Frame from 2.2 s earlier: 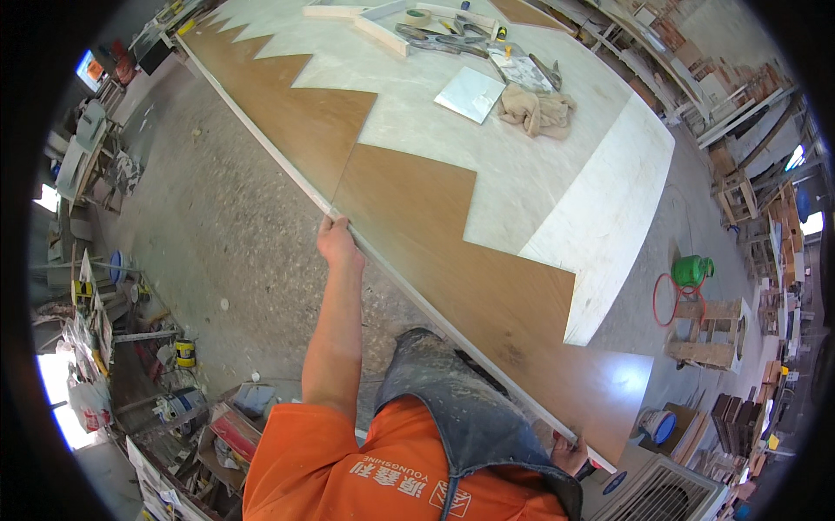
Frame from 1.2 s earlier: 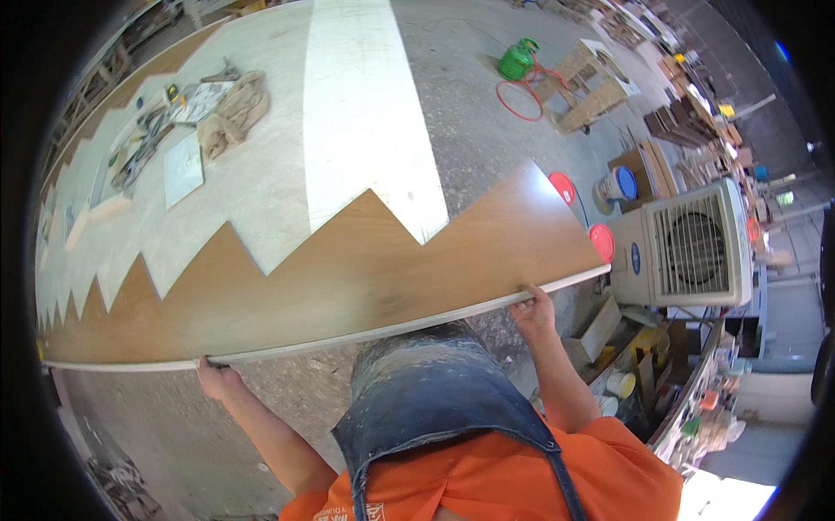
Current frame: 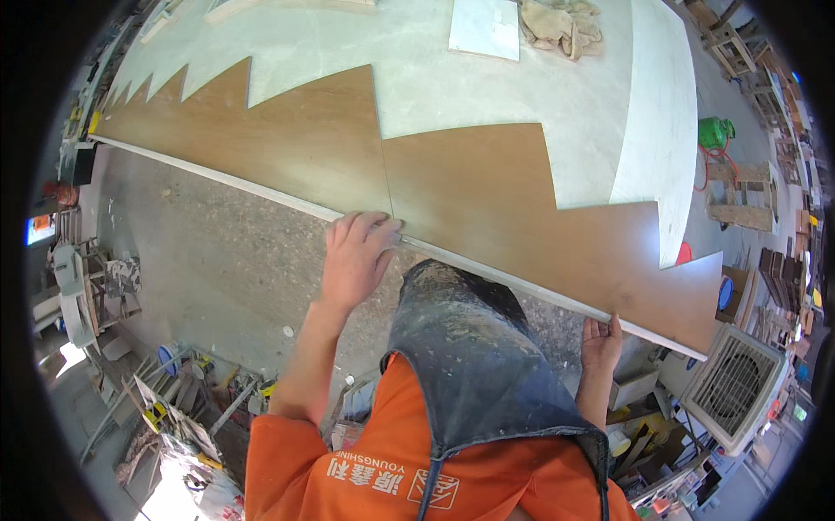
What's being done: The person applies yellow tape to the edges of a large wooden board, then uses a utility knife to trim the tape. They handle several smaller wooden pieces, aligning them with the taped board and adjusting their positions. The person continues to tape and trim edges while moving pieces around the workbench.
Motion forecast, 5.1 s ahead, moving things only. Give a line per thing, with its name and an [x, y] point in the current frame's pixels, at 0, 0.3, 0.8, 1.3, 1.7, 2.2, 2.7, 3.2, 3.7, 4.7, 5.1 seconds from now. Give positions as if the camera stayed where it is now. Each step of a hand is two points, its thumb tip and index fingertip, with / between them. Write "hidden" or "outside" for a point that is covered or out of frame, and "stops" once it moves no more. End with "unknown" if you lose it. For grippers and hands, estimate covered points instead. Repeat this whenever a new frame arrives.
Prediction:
right hand: [617, 316]/[608, 309] [605, 305]/[598, 301] [601, 299]/[598, 292] [601, 299]/[596, 289] [595, 299]/[589, 289] [597, 297]/[593, 289] [601, 296]/[598, 289] [631, 311]/[627, 301] [628, 316]/[623, 307] [622, 314]/[618, 306] [623, 319]/[613, 309]

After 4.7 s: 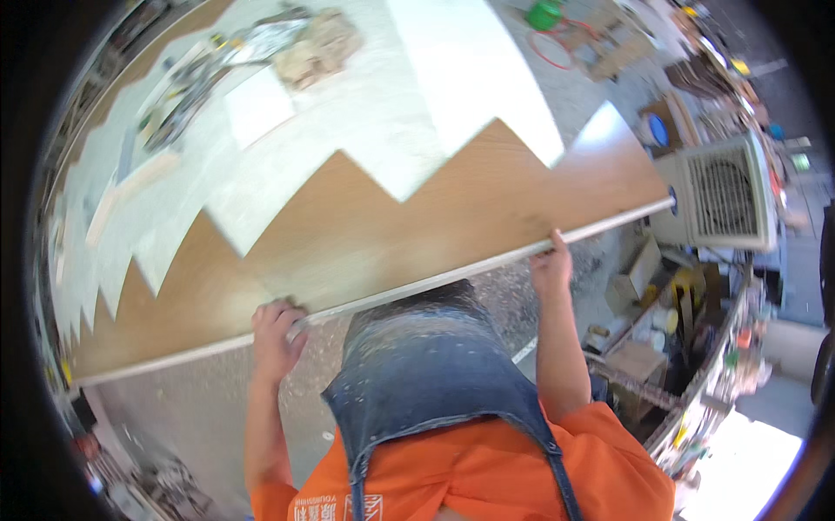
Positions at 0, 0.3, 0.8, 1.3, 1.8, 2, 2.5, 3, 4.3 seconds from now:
long zigzag wooden board with white edge strip: [307, 258] [299, 268] [291, 271] [260, 286] [262, 289] [259, 287] [270, 284] [279, 281] [299, 272]
left hand: [305, 334]/[304, 316] [302, 327]/[300, 314] [302, 327]/[305, 316] [304, 322]/[306, 313] [308, 327]/[307, 313] [310, 329]/[304, 310] [328, 312]/[338, 312] [331, 313]/[338, 314] [314, 316]/[321, 313]
right hand: [558, 232]/[551, 228] [561, 236]/[549, 234] [546, 242]/[543, 244] [359, 314]/[341, 301] [358, 312]/[338, 303] [358, 312]/[338, 303] [358, 313]/[340, 303] [519, 256]/[526, 247] [565, 228]/[558, 222]

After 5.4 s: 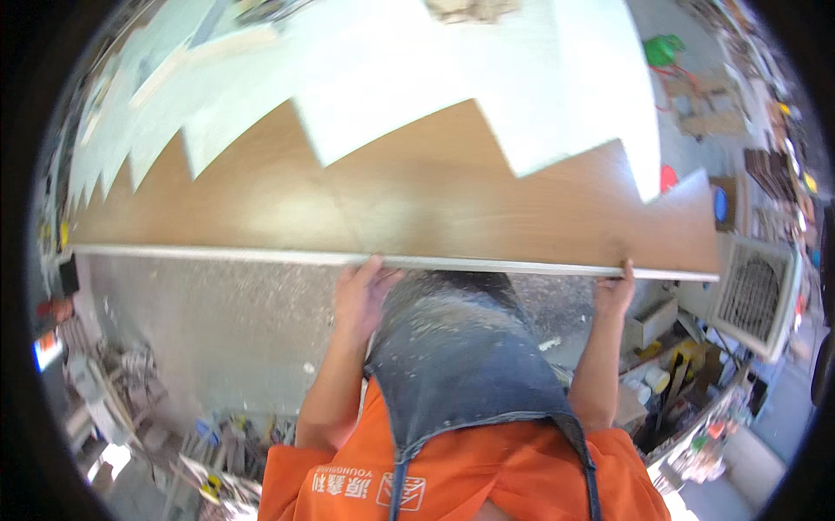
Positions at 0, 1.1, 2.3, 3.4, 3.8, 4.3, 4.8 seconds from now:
long zigzag wooden board with white edge strip: [378, 206] [449, 192] [445, 190] [445, 190] [445, 190] hidden hidden
left hand: [374, 259]/[377, 254] [495, 220]/[499, 215] [614, 275]/[595, 274] [675, 61]/[669, 53] [644, 15]/[639, 10] outside outside
right hand: [629, 260]/[621, 253] [633, 348]/[625, 343] [722, 263]/[719, 263] [711, 99]/[708, 100] [665, 4]/[662, 6] outside outside

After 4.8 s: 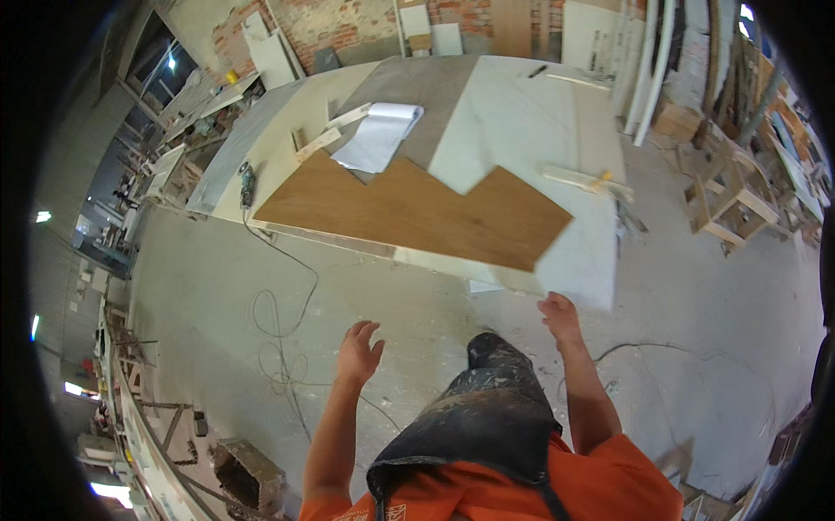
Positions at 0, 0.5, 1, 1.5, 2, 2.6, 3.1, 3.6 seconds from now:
short zigzag wooden board with white edge strip: [411, 215] [395, 205] [395, 189] [407, 242] [418, 231] [404, 239] [402, 248] [363, 236]
left hand: [381, 344]/[377, 326] [352, 257]/[359, 237] [346, 238]/[357, 227] [318, 181]/[307, 179] [307, 178]/[301, 182] [304, 223]/[301, 226] [278, 244]/[275, 261] [260, 234]/[263, 255]
right hand: [541, 307]/[546, 300] [554, 297]/[566, 301] [556, 280]/[570, 286] [497, 291]/[497, 298] [483, 269]/[477, 282] [535, 321]/[527, 331] [519, 309]/[511, 314] [523, 304]/[515, 301]

